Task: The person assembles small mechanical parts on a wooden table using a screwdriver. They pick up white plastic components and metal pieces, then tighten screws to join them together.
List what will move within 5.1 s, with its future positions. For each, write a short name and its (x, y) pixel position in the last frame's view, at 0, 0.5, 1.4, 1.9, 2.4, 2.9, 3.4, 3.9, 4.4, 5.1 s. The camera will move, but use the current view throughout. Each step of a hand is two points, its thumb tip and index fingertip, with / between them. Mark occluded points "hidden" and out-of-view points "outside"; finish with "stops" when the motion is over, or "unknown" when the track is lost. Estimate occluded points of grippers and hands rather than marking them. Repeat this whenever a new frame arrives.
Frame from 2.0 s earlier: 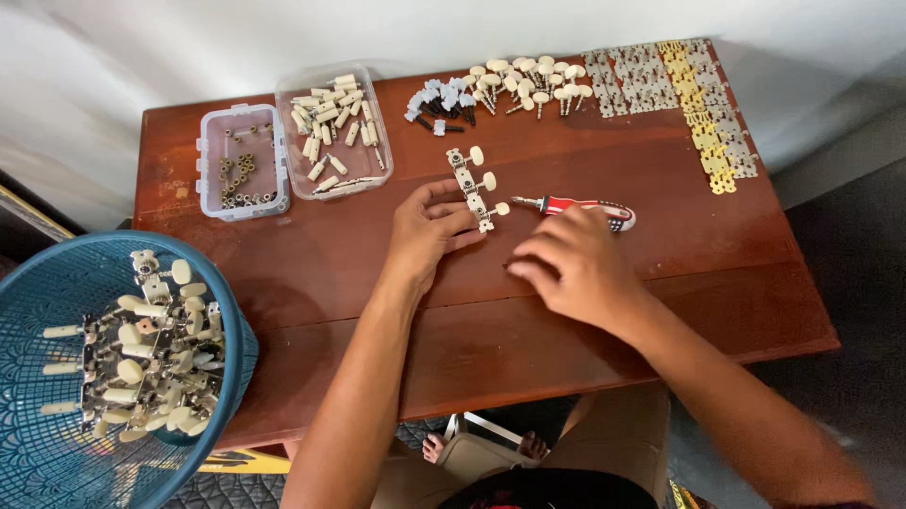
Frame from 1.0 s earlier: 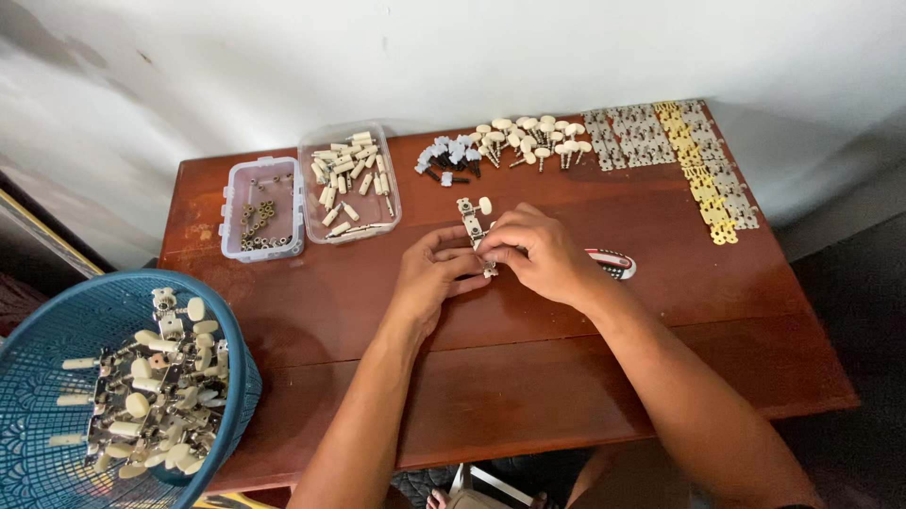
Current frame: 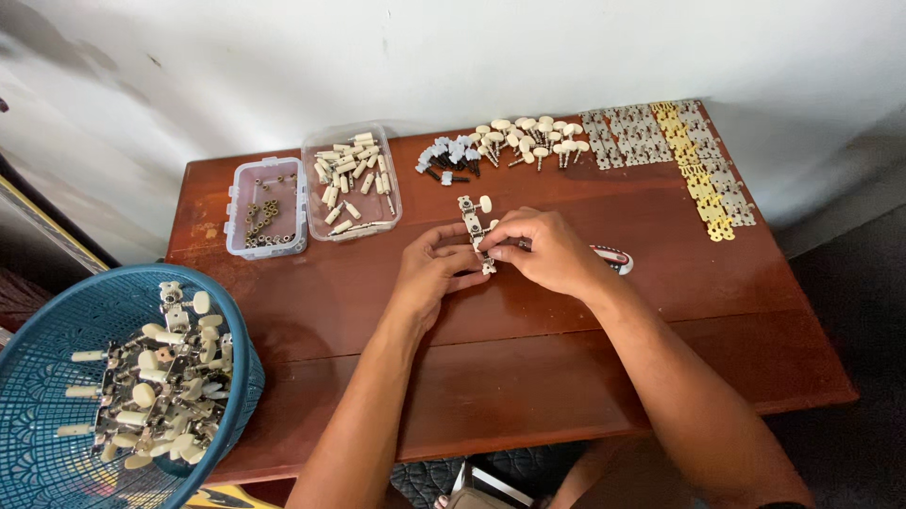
stars-and-stripes screwdriver: (602, 257) (584, 243) (553, 220) (543, 223) (528, 223) (467, 225) (476, 234) (472, 223) (479, 233) (478, 231)
right hand: (490, 254)/(487, 250) (509, 240)/(506, 225) (565, 223)/(571, 194) (555, 223)/(564, 197) (536, 237)/(538, 204) (484, 229)/(467, 204) (491, 231)/(477, 225) (498, 229)/(487, 218) (501, 239)/(491, 241) (489, 237)/(484, 227)

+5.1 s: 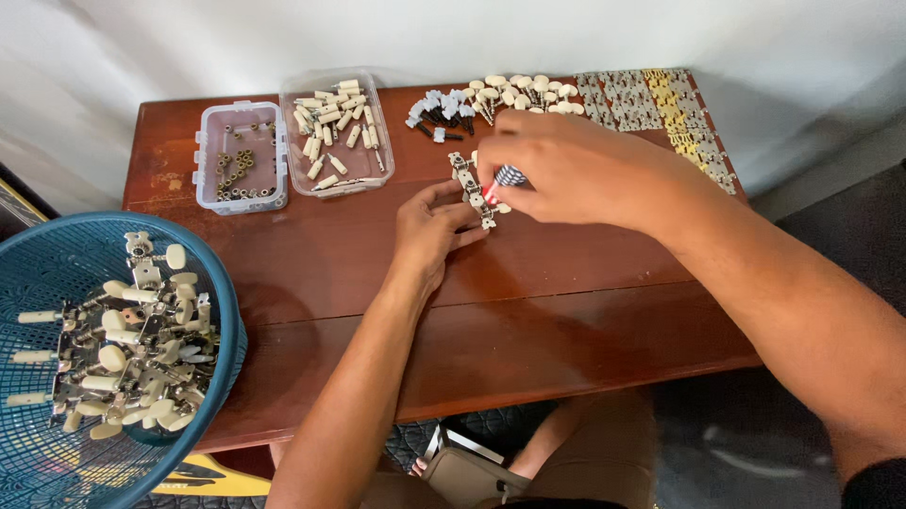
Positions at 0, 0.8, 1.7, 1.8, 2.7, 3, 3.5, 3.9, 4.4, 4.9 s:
right hand: (501, 192)/(494, 181) (504, 185)/(495, 181) (521, 194)/(493, 189) (498, 186)/(513, 161) (503, 185)/(489, 175) (488, 179)/(489, 168) (520, 184)/(488, 180) (495, 180)/(493, 166) (497, 178)/(500, 163) (495, 178)/(503, 159)

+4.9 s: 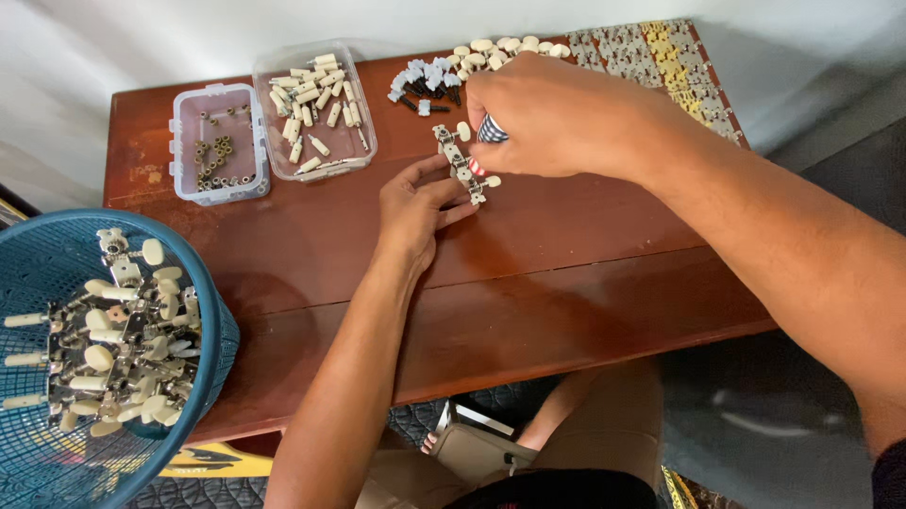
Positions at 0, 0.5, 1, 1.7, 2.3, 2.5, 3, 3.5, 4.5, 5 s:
stars-and-stripes screwdriver: (487, 140) (482, 141) (488, 143) (485, 139) (480, 144) (478, 148) (487, 151) (502, 166) (487, 173) (484, 157)
right hand: (476, 150)/(485, 128) (469, 131)/(489, 129) (484, 131)/(495, 106) (475, 153)/(486, 130) (474, 137)/(543, 167) (481, 154)/(500, 135) (493, 150)/(498, 141) (512, 172)/(507, 154) (484, 160)/(503, 141) (475, 164)/(476, 146)

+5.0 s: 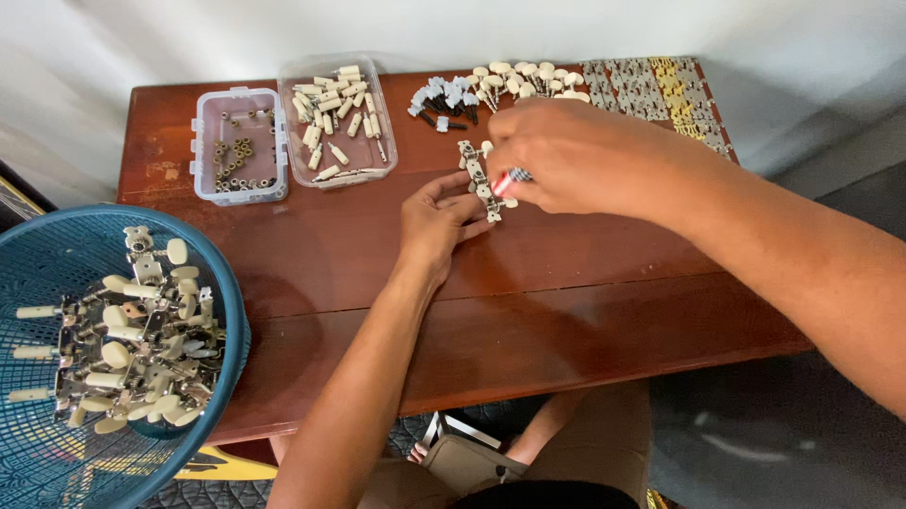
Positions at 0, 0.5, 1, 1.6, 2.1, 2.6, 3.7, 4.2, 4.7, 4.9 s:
stars-and-stripes screwdriver: (510, 180) (510, 182) (517, 182) (518, 172) (524, 171) (542, 162) (580, 213) (606, 209) stops
right hand: (501, 186)/(502, 169) (508, 198)/(501, 201) (532, 179)/(543, 182) (509, 203)/(494, 167) (532, 178)/(516, 184) (532, 161)/(533, 143) (582, 224)/(583, 198) (525, 205)/(530, 195) (521, 192)/(515, 180) (528, 163)/(523, 141)

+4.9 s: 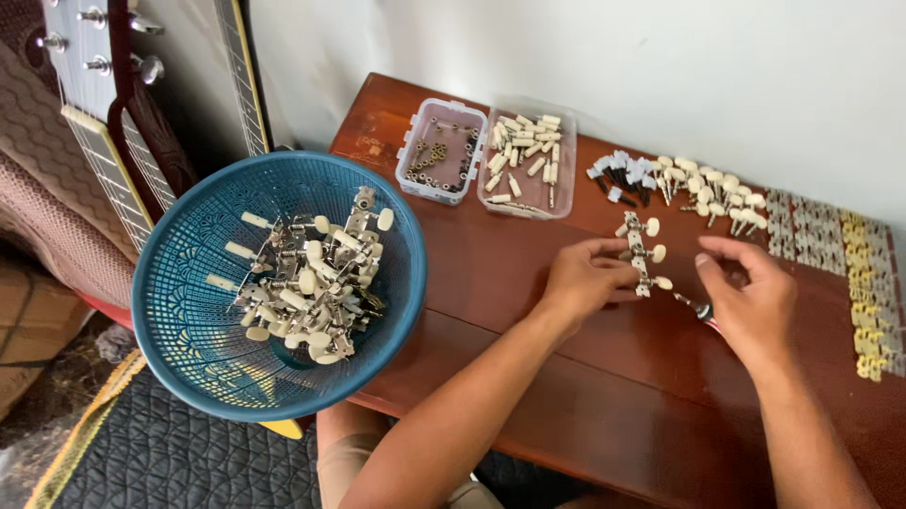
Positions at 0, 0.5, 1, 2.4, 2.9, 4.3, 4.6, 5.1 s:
stars-and-stripes screwdriver: (713, 320) (713, 320) (713, 320) (713, 320) (713, 320) (751, 316) (737, 317) (724, 311)
three-peg guitar tuner plate assembly: (638, 253) (638, 280) hidden (640, 256) stops
left hand: (641, 274)/(632, 247) (641, 276)/(627, 248) (646, 278)/(641, 262) (641, 279)/(629, 245) (652, 280)/(636, 247) (650, 279)/(641, 252) (647, 280)/(633, 248) (647, 280)/(633, 250)
right hand: (701, 266)/(703, 243) (539, 184)/(531, 175) (475, 162)/(485, 156) (655, 236)/(653, 228) (673, 278)/(674, 275) (758, 329)/(770, 305) (741, 325)/(750, 301) (733, 316)/(738, 297)

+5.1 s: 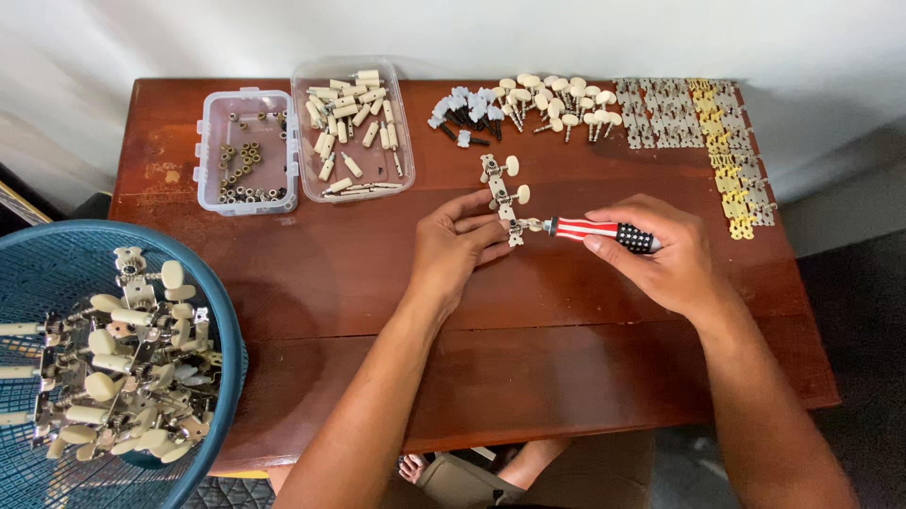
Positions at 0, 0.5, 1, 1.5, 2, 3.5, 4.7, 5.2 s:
stars-and-stripes screwdriver: (589, 230) (580, 217) (549, 207) (544, 194) (539, 189) (511, 191) (523, 205) hidden
right hand: (589, 240)/(588, 219) (582, 221)/(580, 207) (549, 223)/(533, 202) (532, 200)/(540, 164) (525, 224)/(535, 161) (537, 207)/(533, 171) (529, 163)/(576, 136) (546, 192)/(541, 148)

